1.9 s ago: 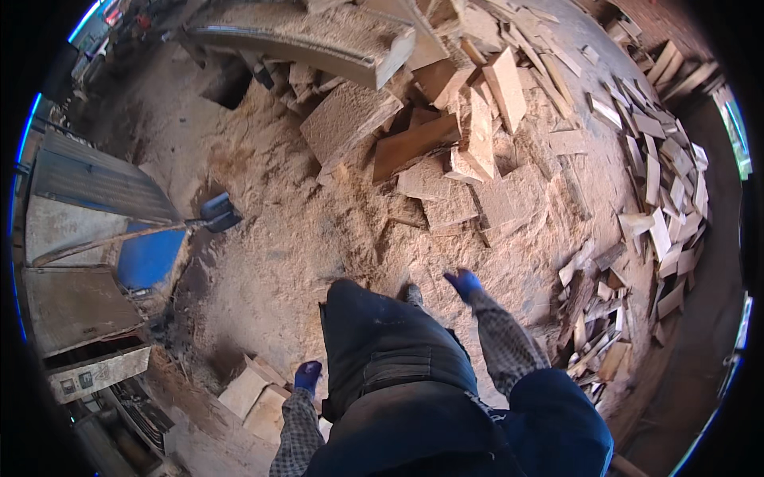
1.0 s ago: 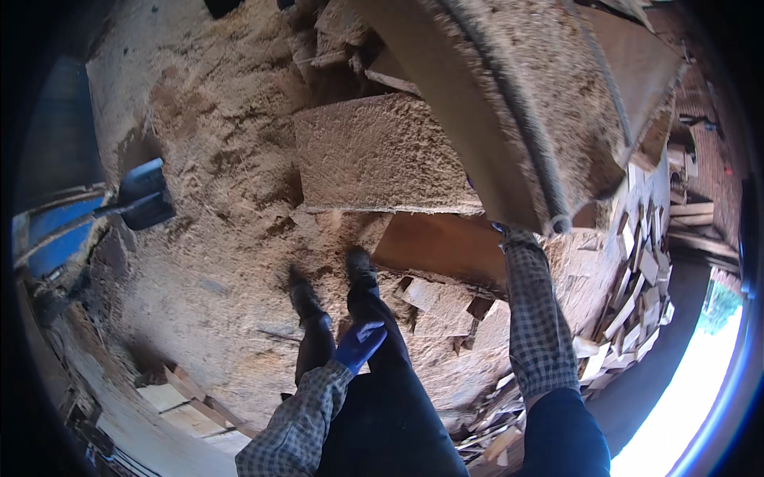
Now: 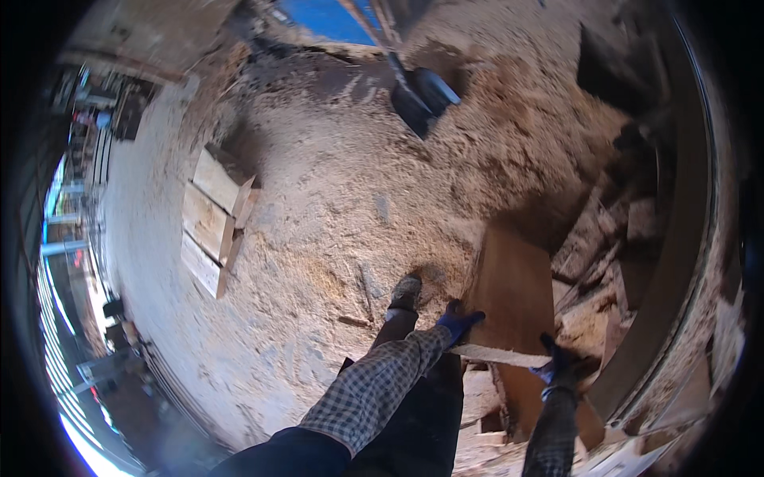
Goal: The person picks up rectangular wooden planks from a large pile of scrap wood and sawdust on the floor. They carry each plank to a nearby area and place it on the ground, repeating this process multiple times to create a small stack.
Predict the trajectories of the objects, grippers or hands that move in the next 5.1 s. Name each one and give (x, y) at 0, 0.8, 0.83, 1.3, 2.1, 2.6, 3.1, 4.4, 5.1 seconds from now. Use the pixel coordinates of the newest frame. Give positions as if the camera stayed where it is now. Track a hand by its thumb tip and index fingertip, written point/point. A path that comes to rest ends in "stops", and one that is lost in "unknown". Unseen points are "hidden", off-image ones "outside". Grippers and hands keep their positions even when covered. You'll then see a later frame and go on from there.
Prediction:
wide thick wooden plank: (511, 298) (310, 315) (296, 312) (200, 278) (204, 268) stops
long brown plank with bark edge: (525, 399) (525, 399) (525, 399) (525, 399) (525, 399) (525, 399) (527, 395) (527, 374) (527, 376)
thin narrow pale plank: (455, 366) (455, 366) (455, 366) (455, 366) (455, 366) (455, 366) (455, 366) (413, 350) (414, 346)
left hand: (480, 315)/(455, 304) (254, 344)/(265, 354) (240, 344)/(252, 352) (178, 332)/(178, 340) (296, 383)/(296, 377) (368, 421)/(371, 411) (369, 427)/(376, 420) (393, 348)/(392, 321) (399, 346)/(396, 328)
right hand: (555, 337)/(546, 333) (293, 322)/(309, 325) (270, 320)/(287, 321) (180, 302)/(192, 297) (377, 452)/(372, 453) (387, 457)/(386, 453) (525, 433)/(526, 431) (539, 436)/(543, 427) (521, 434)/(538, 428)

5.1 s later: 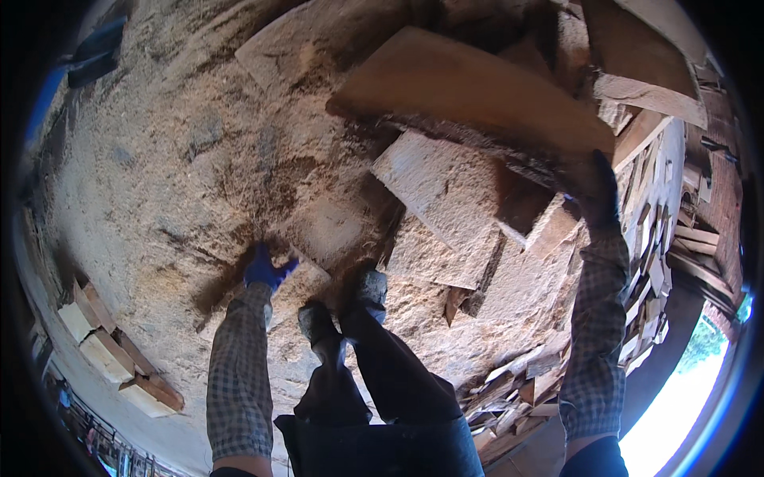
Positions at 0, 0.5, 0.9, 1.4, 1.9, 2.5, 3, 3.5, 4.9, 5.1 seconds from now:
long brown plank with bark edge: (472, 101) (444, 125) (557, 357) hidden hidden hidden hidden hidden hidden hidden
thin narrow pale plank: (304, 244) (138, 380) hidden hidden hidden hidden hidden hidden hidden hidden
short thick wooden plank: (600, 177) (600, 177) (600, 177) (600, 177) (600, 177) (600, 177) (600, 177) (600, 177) outside outside
left hand: (291, 266)/(271, 250) (124, 380)/(148, 365) unknown
right hand: (576, 180)/(584, 149) (491, 208)/(482, 199) (593, 373)/(575, 357) unknown

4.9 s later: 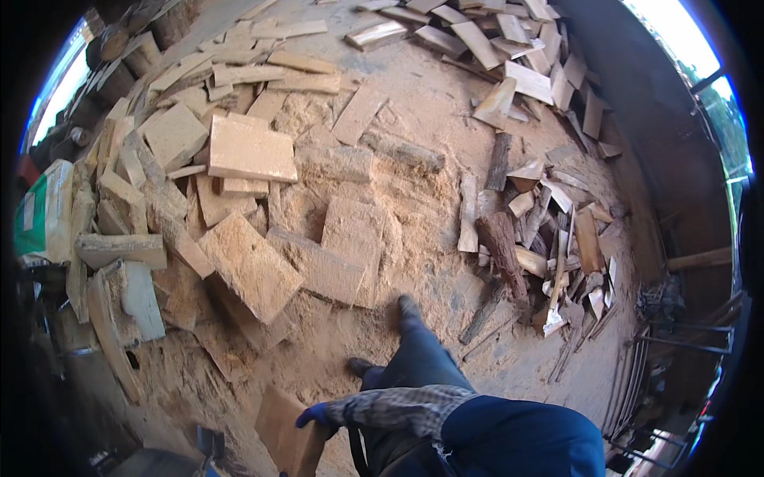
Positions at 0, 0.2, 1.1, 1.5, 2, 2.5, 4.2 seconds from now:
short thick wooden plank: (290, 432) (306, 426) outside stops
rectangular sawdusty wooden plank: (251, 265) (251, 265) (251, 265) (253, 272) (292, 274) (352, 317) outside
left hand: (296, 451)/(302, 447) (312, 427)/(321, 427) (340, 345)/(330, 350) (265, 314)/(257, 313) (315, 304)/(309, 315) (361, 345)/(373, 341) (419, 423)/(419, 423)
right hand: (303, 419)/(312, 426) (315, 417)/(325, 422) (467, 257)/(467, 258) (415, 330)/(418, 332) (398, 269)/(400, 279) (354, 264)/(359, 284) (420, 307)/(431, 301)

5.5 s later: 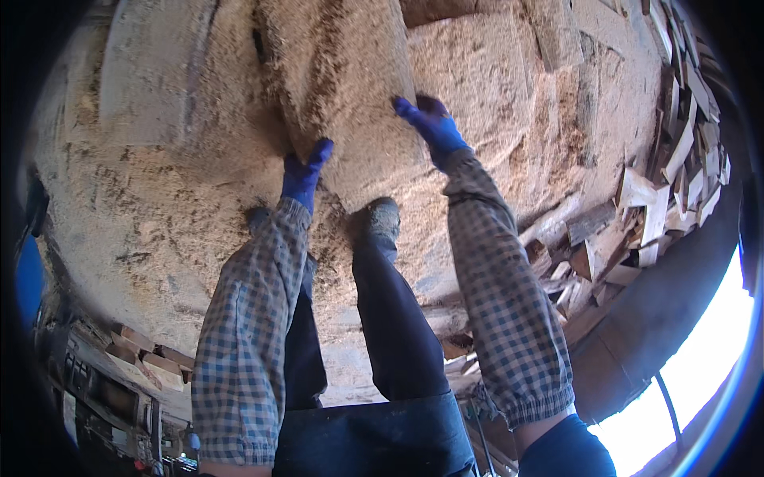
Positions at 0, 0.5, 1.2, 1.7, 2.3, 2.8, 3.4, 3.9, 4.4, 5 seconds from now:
long thick wooden plank: (346, 95) (379, 124) (321, 275) (169, 372) (166, 380) stops
wide tapered wooden plank: (472, 83) (472, 83) (472, 83) (472, 83) (472, 83) (472, 83) (417, 100) (422, 128) (502, 154) (396, 351)
left hand: (326, 146)/(318, 138) (374, 344)/(356, 298) (270, 423)/(291, 404) (203, 455)/(204, 443) (290, 430)/(287, 420) (287, 325)/(277, 311) (335, 91)/(304, 60) (365, 157)/(327, 132) (540, 183)/(504, 153) (348, 461)/(353, 448)
right hand: (400, 101)/(413, 99) (512, 261)/(495, 217) (260, 436)/(275, 414) (175, 464)/(162, 448) (473, 377)/(492, 352) (449, 380)/(439, 361) (382, 191)/(377, 197) (424, 214)/(419, 221) (579, 252)/(554, 246) (493, 444)/(483, 422)

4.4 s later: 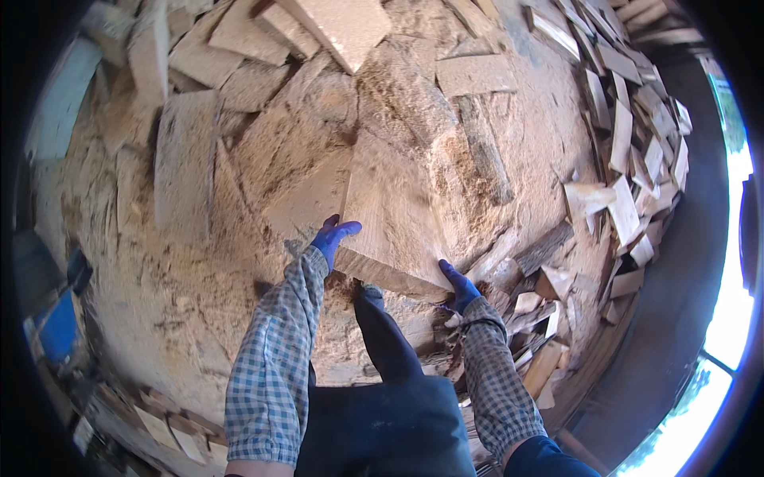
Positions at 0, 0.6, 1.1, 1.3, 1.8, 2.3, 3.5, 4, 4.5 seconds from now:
wide tapered wooden plank: (392, 221) (356, 353) (279, 393) (243, 425) (227, 462) stops
large rectangular wooden plank: (187, 167) (187, 167) (187, 167) (187, 167) (187, 167) (187, 167) (187, 167) (198, 164) (210, 182)
left hand: (357, 227)/(351, 219) (303, 441)/(309, 433) outside/(270, 470) outside (271, 474)/(277, 468) (257, 465)/(258, 462) (160, 320)/(163, 310) (166, 219)/(167, 214) (175, 235)/(180, 235)
right hand: (446, 263)/(432, 267) (398, 414)/(394, 400) (249, 462)/(264, 452) outside (185, 428)/(184, 420) (255, 407)/(260, 397) (247, 327)/(267, 318) (202, 214)/(225, 213) (212, 215)/(226, 215)

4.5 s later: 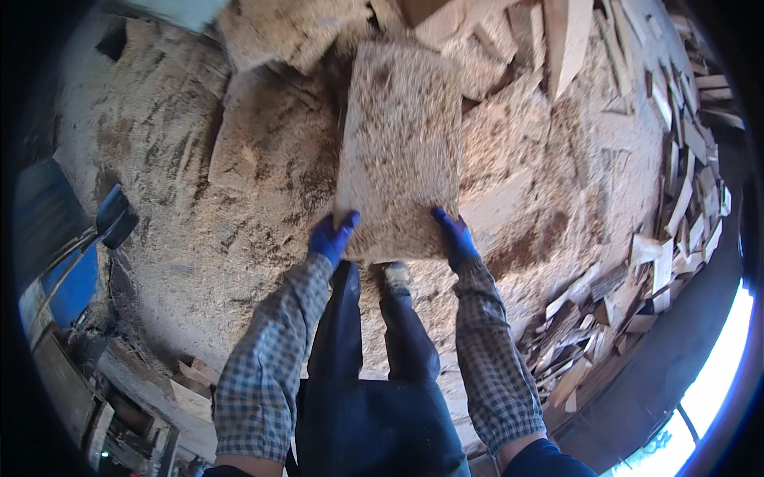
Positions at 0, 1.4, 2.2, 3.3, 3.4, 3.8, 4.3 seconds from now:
large rectangular wooden plank: (400, 153) (199, 422) (192, 404) stops
thick brown wooden plank: (410, 299) (410, 299) (410, 299) (395, 325) (402, 367) (370, 455) outside
left hand: (358, 216)/(354, 213) (248, 476)/(249, 469) (417, 351)/(402, 335) (346, 346)/(361, 334) (350, 380)/(365, 366) (362, 455)/(361, 438) outside
right hand: (440, 210)/(439, 207) (235, 475)/(231, 462) (482, 273)/(493, 258) (454, 329)/(445, 323) (459, 353)/(453, 346) (409, 456)/(408, 447) outside

